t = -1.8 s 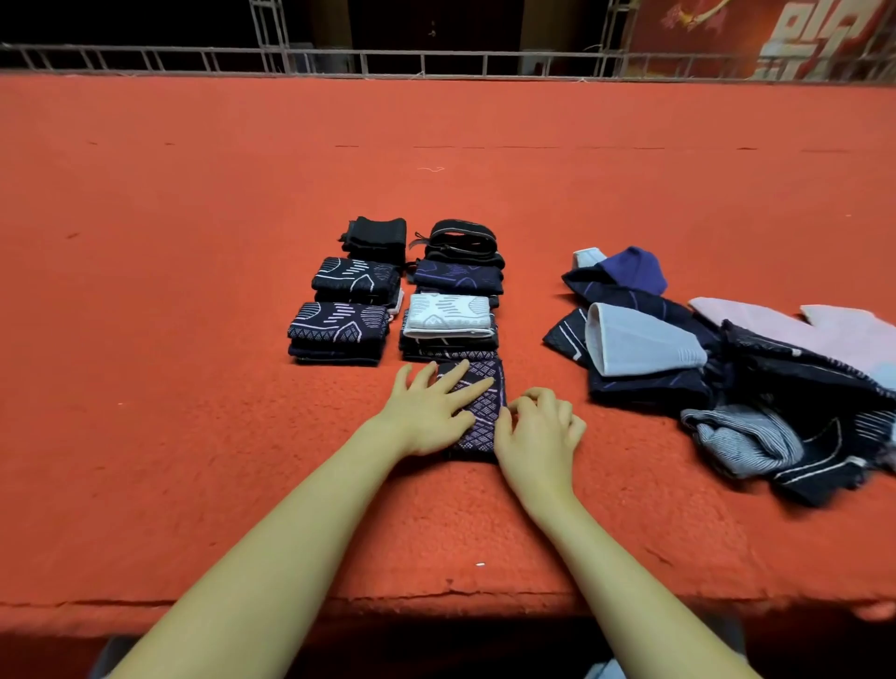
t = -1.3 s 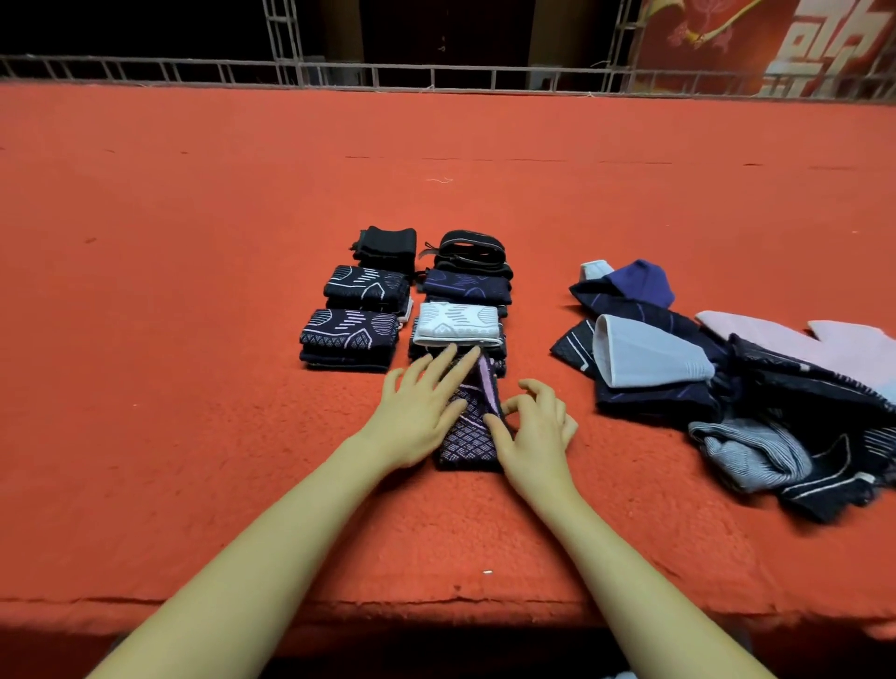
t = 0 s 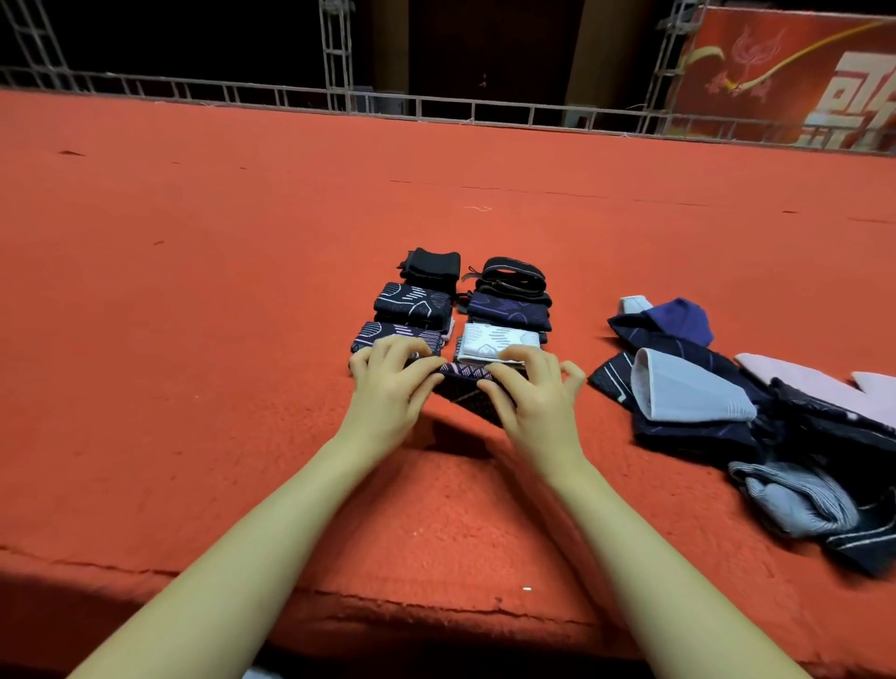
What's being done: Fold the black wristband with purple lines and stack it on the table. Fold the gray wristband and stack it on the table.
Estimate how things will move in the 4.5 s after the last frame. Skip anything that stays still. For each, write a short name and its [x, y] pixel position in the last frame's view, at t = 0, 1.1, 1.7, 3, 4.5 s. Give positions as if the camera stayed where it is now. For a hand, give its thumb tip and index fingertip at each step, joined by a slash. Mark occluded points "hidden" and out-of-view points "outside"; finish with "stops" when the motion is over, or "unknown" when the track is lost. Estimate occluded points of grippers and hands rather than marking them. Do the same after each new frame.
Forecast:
black wristband with purple lines: [465, 378] [395, 331] [399, 336] [398, 329] [398, 329]
light gray wristband: [689, 388] [689, 388] [689, 388] [684, 395] [492, 410]
left hand: [438, 368]/[440, 360] [374, 357]/[372, 354] [388, 362]/[381, 353] [643, 410]/[653, 383] [501, 356]/[496, 364]
right hand: [485, 373]/[488, 370] [411, 348]/[412, 345] [416, 359]/[413, 336] [651, 435]/[662, 426] [523, 400]/[515, 369]

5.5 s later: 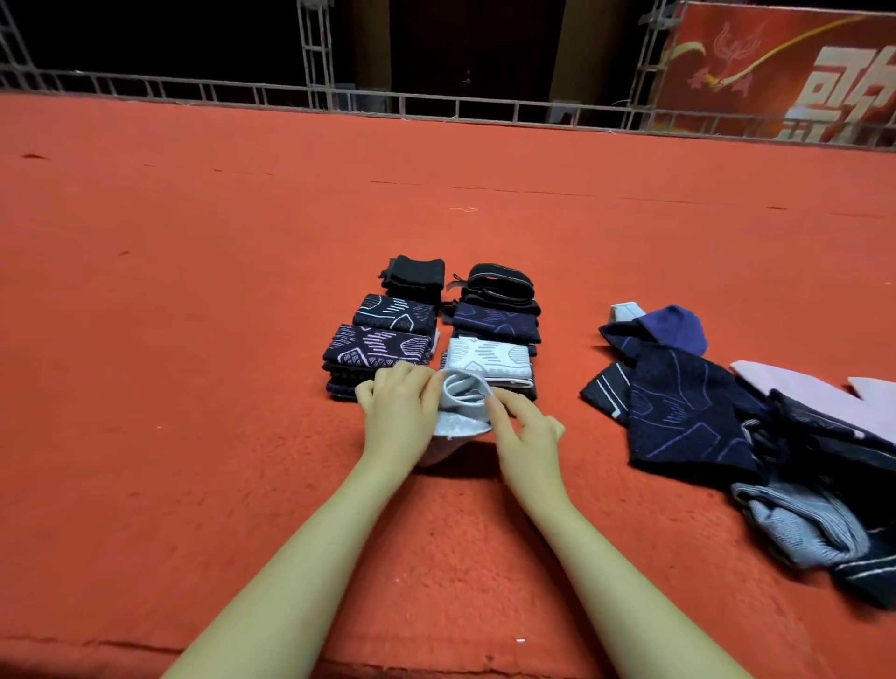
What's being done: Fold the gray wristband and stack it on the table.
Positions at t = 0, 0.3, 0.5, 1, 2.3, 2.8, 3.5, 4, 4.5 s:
light gray wristband: [459, 413] [442, 410] [440, 409] [439, 407] [440, 429] [436, 429] [444, 434] [453, 435] [474, 432]
left hand: [442, 371]/[439, 386] [419, 359]/[413, 382] [422, 361]/[412, 395] [429, 366]/[427, 378] [420, 416]/[445, 390] [413, 410]/[439, 392] [429, 392]/[437, 391] [411, 409]/[417, 409] [441, 410]/[446, 400]
right hand: [490, 396]/[473, 390] [481, 383]/[461, 389] [477, 380]/[463, 379] [461, 369]/[452, 369] [447, 412]/[452, 408] [449, 413]/[445, 410] [468, 430]/[455, 421] [496, 420]/[483, 406] [515, 409]/[504, 399]

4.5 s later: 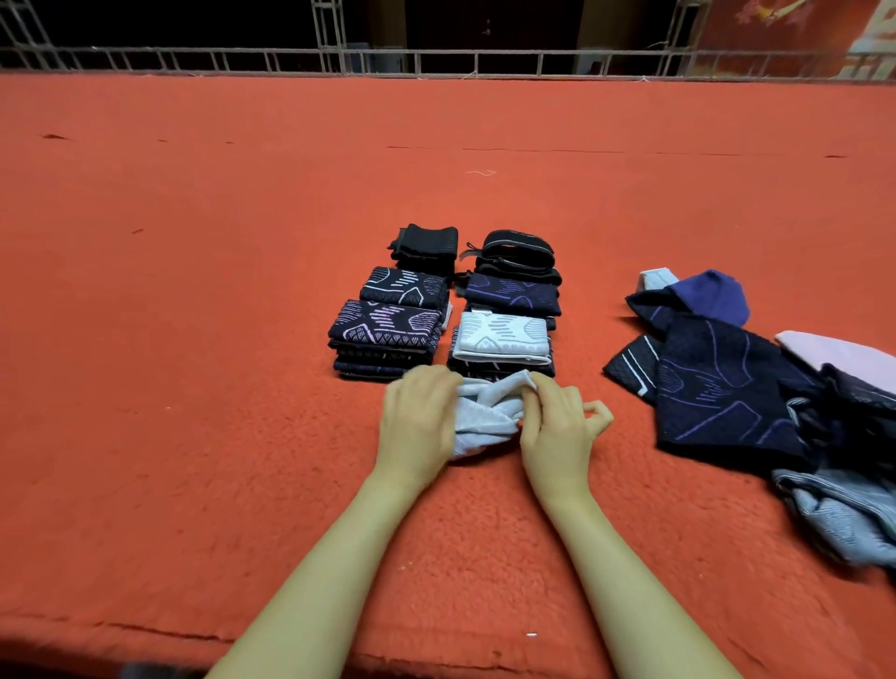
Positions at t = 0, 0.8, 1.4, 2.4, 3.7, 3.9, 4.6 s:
light gray wristband: [484, 414] [475, 399] [496, 399] [490, 428] [495, 416] [495, 435] [493, 421]
left hand: [449, 390]/[455, 379] [485, 429]/[479, 414] [453, 399]/[462, 398] [462, 371]/[458, 379] [482, 430]/[484, 425] [473, 428]/[481, 420] [409, 400]/[410, 383]
right hand: [529, 388]/[518, 377] [488, 375]/[509, 389] [539, 368]/[547, 392] [522, 406]/[528, 399] [504, 435]/[500, 398] [527, 416]/[516, 418] [546, 416]/[543, 399]

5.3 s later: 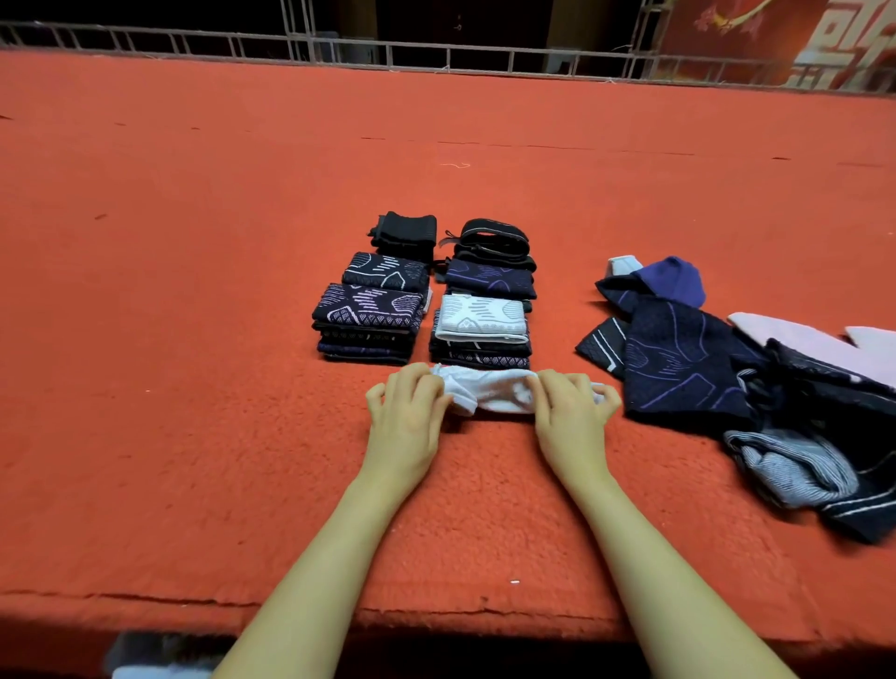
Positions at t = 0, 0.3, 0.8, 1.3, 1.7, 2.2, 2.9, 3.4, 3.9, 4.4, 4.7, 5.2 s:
light gray wristband: [493, 391] [488, 390] [498, 413] [511, 412] [504, 407] [493, 404] [478, 409] [482, 407] [480, 405] [483, 400] [487, 395] [485, 403]
left hand: [444, 394]/[440, 389] [406, 374]/[405, 376] [439, 400]/[418, 407] [465, 366]/[456, 360] [463, 363]/[449, 365] [461, 397]/[442, 381] [413, 364]/[407, 360] [410, 362]/[408, 371] [395, 357]/[400, 366] [430, 363]/[424, 367] [435, 347]/[419, 357] [408, 429]/[413, 417]
right hand: [538, 377]/[531, 398] [541, 371]/[534, 382] [515, 397]/[518, 427] [581, 392]/[605, 390] [599, 375]/[597, 369] [526, 386]/[530, 359] [461, 378]/[454, 374] [447, 379]/[443, 382] [467, 365]/[468, 367] [481, 358]/[478, 350] [488, 357]/[484, 351] [424, 449]/[430, 427]

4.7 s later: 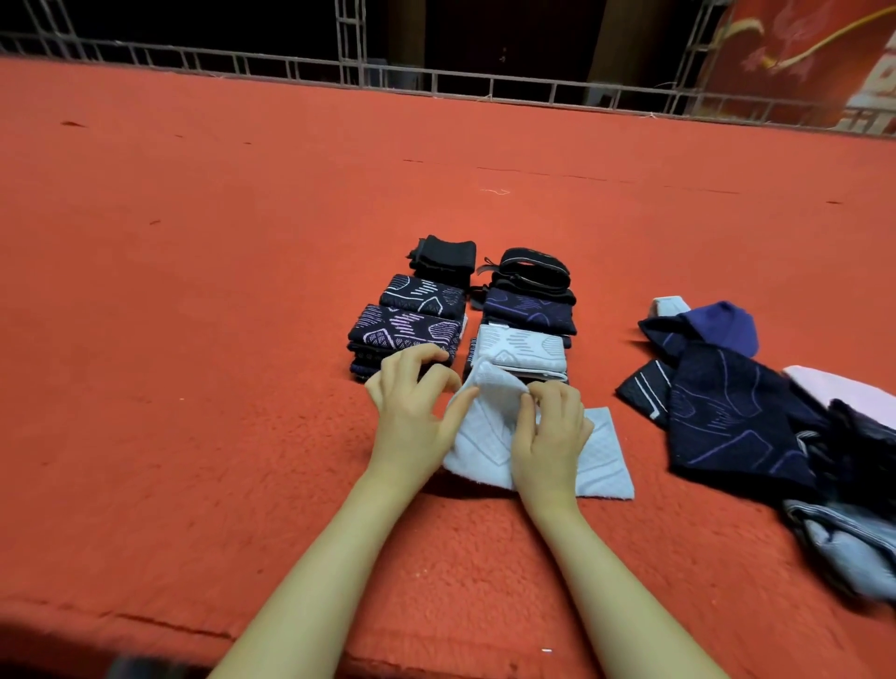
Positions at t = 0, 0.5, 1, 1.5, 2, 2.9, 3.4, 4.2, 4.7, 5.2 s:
light gray wristband: [525, 438] [521, 447] [522, 406] [534, 420] [550, 399] [542, 417] [507, 437] [499, 459] stops
left hand: [474, 384]/[456, 392] [439, 467]/[444, 454] [500, 384]/[491, 359] [477, 376]/[473, 359] [486, 399]/[478, 364] [476, 354]/[478, 353] [433, 368]/[450, 368] [425, 430]/[428, 422] [546, 464]/[528, 420] [551, 478]/[544, 422]
right hand: [527, 397]/[522, 389] [454, 490]/[460, 466] [530, 378]/[523, 387] [532, 389]/[527, 401] [591, 374]/[575, 392] [557, 364]/[549, 359] [498, 403]/[490, 364] [586, 458]/[597, 462] [579, 456]/[606, 451] [580, 466]/[589, 441]

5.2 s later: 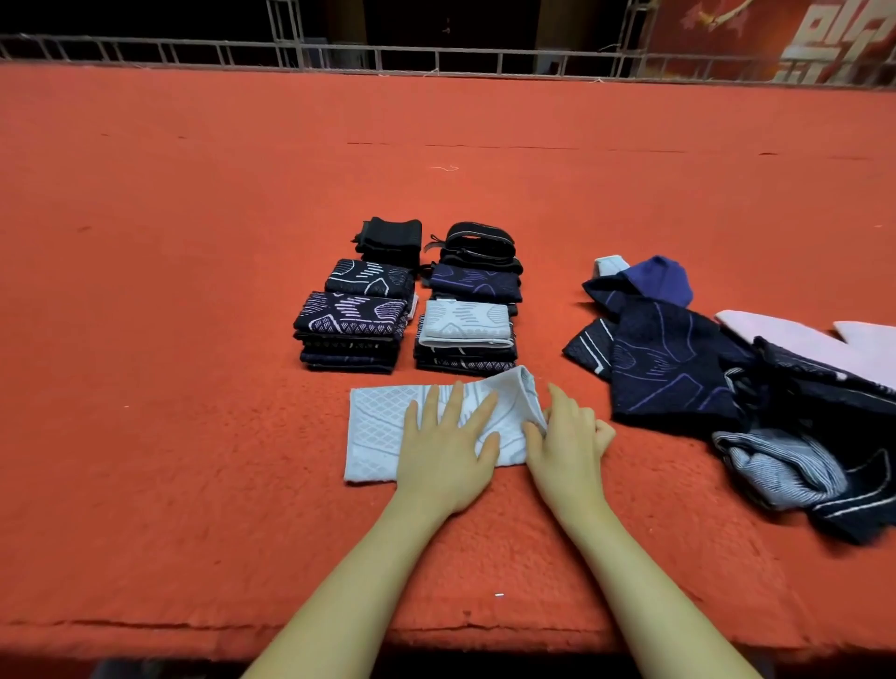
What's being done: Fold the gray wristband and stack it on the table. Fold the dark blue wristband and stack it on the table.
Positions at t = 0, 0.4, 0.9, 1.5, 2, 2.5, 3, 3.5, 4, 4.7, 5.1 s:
light gray wristband: [448, 428] [438, 426] [411, 429] [406, 427] [462, 414] [456, 410] [464, 418] [443, 409] [377, 386] [341, 393] [333, 393]
left hand: [497, 438]/[492, 386] [481, 431]/[493, 395] [377, 444]/[352, 432] [364, 428]/[349, 386] [446, 385]/[451, 361] [444, 403]/[438, 360] [461, 435]/[477, 389] [427, 396]/[420, 340] [346, 387]/[349, 382] [324, 406]/[334, 372] [358, 423]/[353, 415]
right hand: [528, 423]/[536, 399] [503, 408]/[511, 416] [401, 437]/[417, 410] [423, 440]/[410, 391] [503, 392]/[492, 369] [462, 432]/[478, 370] [495, 415]/[499, 416] [457, 410]/[466, 403] [390, 387]/[387, 376] [356, 420]/[347, 388] [404, 422]/[392, 384]

